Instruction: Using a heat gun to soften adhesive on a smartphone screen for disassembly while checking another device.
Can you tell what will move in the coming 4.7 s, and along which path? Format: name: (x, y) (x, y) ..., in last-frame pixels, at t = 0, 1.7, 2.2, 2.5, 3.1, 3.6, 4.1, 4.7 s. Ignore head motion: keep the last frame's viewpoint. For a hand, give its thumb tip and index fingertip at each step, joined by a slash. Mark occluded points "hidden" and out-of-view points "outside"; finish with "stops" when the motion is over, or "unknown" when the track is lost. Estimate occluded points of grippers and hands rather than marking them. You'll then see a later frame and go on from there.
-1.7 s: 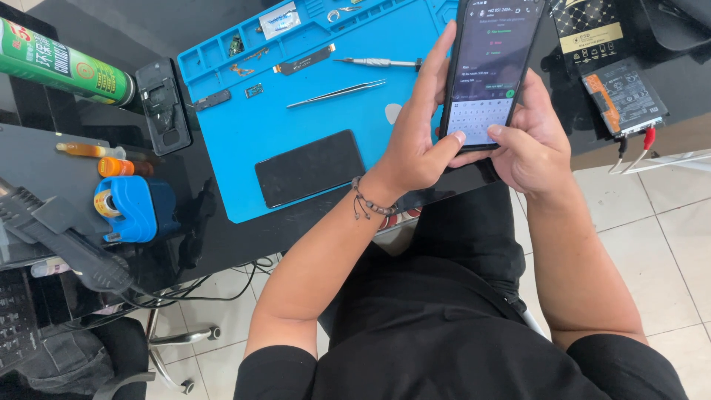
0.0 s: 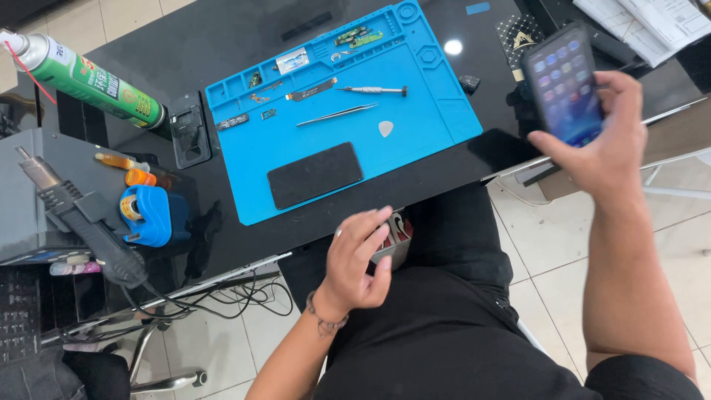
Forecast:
black heat gun with metal nozzle: (89, 226) (181, 264) (361, 208) (426, 161) (430, 150) (431, 142) (413, 149) (382, 157)
left hand: (384, 253)/(387, 227) (215, 299)/(187, 273) (322, 294)/(287, 232) (228, 214)/(214, 191) (229, 182)/(225, 163) (238, 182)/(239, 163) stops
right hand: (536, 135)/(599, 80) (502, 192)/(510, 186) (340, 212)/(346, 191) (404, 161)/(409, 148) (417, 144)/(422, 141) (415, 136)/(421, 134) (391, 147)/(400, 142) (357, 160)/(367, 150)

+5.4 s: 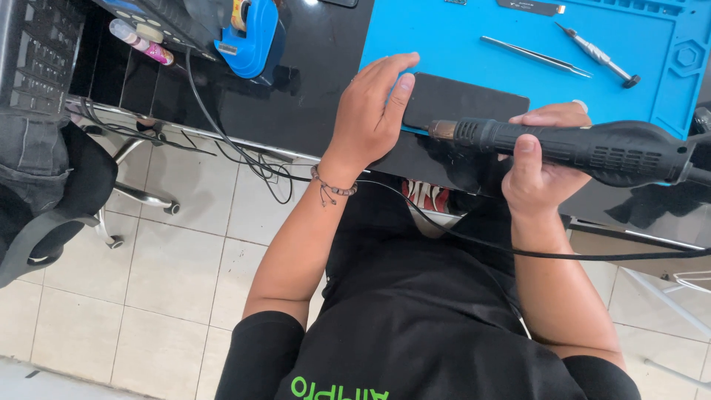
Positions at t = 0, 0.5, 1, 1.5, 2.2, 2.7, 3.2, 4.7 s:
black heat gun with metal nozzle: (559, 146) (554, 143) (599, 162) (638, 175) (672, 174) (679, 134) (659, 106) (544, 72)
right hand: (528, 135)/(530, 122) (520, 133)/(525, 119) (574, 149)/(574, 138) (624, 161)/(622, 152) (677, 159)/(663, 157) (682, 116)/(671, 118) (659, 85)/(650, 95) (509, 60)/(516, 60)

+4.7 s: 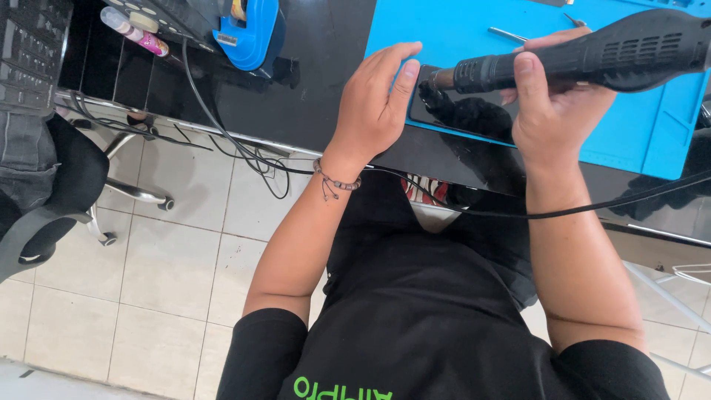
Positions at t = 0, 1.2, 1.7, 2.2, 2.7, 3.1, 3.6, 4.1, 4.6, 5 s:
black heat gun with metal nozzle: (561, 62) (605, 124) (647, 143) (678, 159) (693, 130) (687, 102) (633, 74) (576, 51) (561, 62) (550, 89)
right hand: (525, 50)/(531, 50) (570, 108)/(570, 110) (626, 124)/(617, 131) (671, 137)/(660, 143) (701, 108)/(688, 116) (698, 78)/(680, 94) (626, 52)/(615, 62) (551, 35)/(558, 34) (525, 49)/(532, 47) (510, 81)/(518, 79)

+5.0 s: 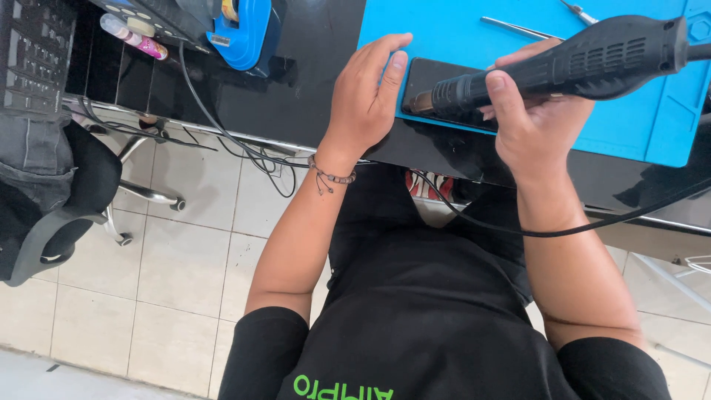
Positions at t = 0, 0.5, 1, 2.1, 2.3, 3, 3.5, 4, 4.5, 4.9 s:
black heat gun with metal nozzle: (535, 76) (582, 95) (631, 112) (665, 127) (635, 114) (543, 72) (544, 29) (593, 35) (662, 61) (696, 72)
right hand: (494, 69)/(504, 67) (546, 83)/(548, 84) (604, 93)/(599, 98) (645, 101)/(630, 114) (605, 93)/(600, 102) (500, 63)/(506, 67) (515, 17)/(518, 21) (564, 12)/(564, 26) (653, 34)/(647, 50) (698, 47)/(686, 61)

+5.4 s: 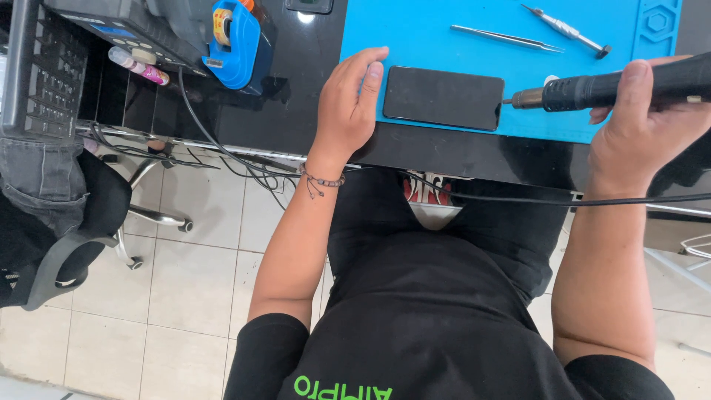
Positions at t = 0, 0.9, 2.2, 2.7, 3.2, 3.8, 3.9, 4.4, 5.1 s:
black heat gun with metal nozzle: (644, 87) (620, 108) (494, 55) (499, 32) (554, 38) (628, 56) (637, 57) (647, 78) (633, 109)
right hand: (638, 59)/(636, 76) (600, 87)/(588, 102) (457, 47)/(463, 53) (463, 24)/(470, 27) (529, 21)/(528, 29) (621, 33)/(618, 43) (631, 33)/(626, 50) (643, 54)/(637, 72) (620, 86)/(614, 98)

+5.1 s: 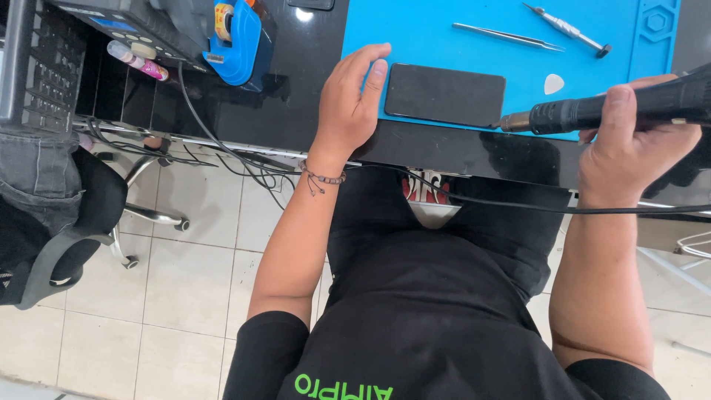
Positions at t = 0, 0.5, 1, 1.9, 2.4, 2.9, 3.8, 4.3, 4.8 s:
black heat gun with metal nozzle: (635, 107) (586, 93) (518, 73) (601, 93) (644, 107) (647, 68) (548, 31) (502, 22) (487, 55)
right hand: (623, 83)/(617, 95) (560, 74)/(554, 85) (480, 67)/(487, 73) (571, 78)/(571, 86) (631, 87)/(625, 96) (653, 43)/(638, 60) (532, 11)/(532, 20) (473, 10)/(477, 19) (453, 44)/(459, 54)

